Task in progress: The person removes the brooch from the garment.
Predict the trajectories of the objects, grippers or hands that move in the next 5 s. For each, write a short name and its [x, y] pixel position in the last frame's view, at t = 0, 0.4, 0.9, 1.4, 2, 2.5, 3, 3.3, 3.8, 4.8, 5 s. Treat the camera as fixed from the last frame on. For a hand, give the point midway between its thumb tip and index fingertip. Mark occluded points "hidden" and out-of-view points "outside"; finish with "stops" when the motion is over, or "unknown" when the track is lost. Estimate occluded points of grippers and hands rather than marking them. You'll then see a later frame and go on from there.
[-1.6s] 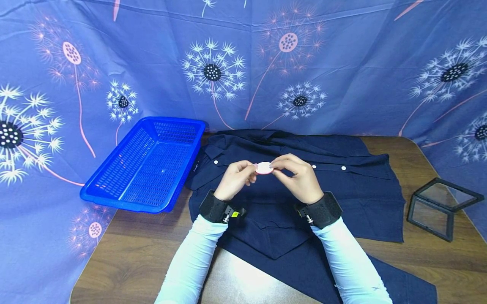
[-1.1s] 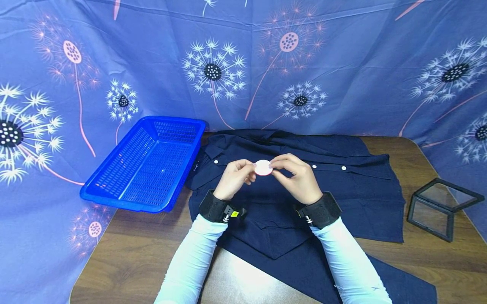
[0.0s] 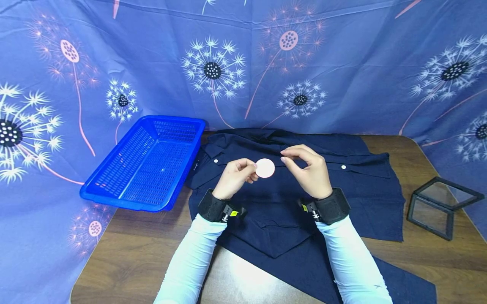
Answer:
right hand: [287, 156] [280, 157] [275, 161] [274, 163] [273, 165] stops

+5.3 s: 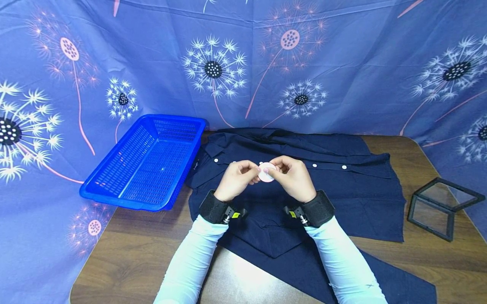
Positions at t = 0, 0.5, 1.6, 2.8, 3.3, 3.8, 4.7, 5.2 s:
right hand: [271, 168] [272, 168] [271, 169] [271, 168] [272, 167] [275, 162] [282, 168] [279, 175]

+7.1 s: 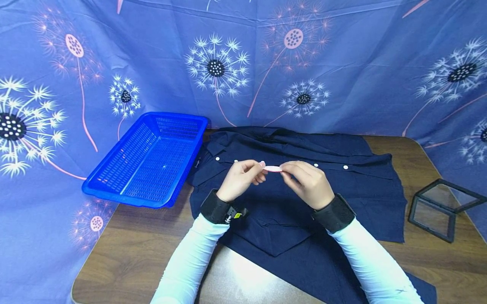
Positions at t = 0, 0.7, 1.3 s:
round red brooch with pale pink back: [273, 169] [295, 159] [338, 161]
left hand: [270, 169] [258, 157] [246, 170]
right hand: [287, 171] [310, 161] [356, 164]

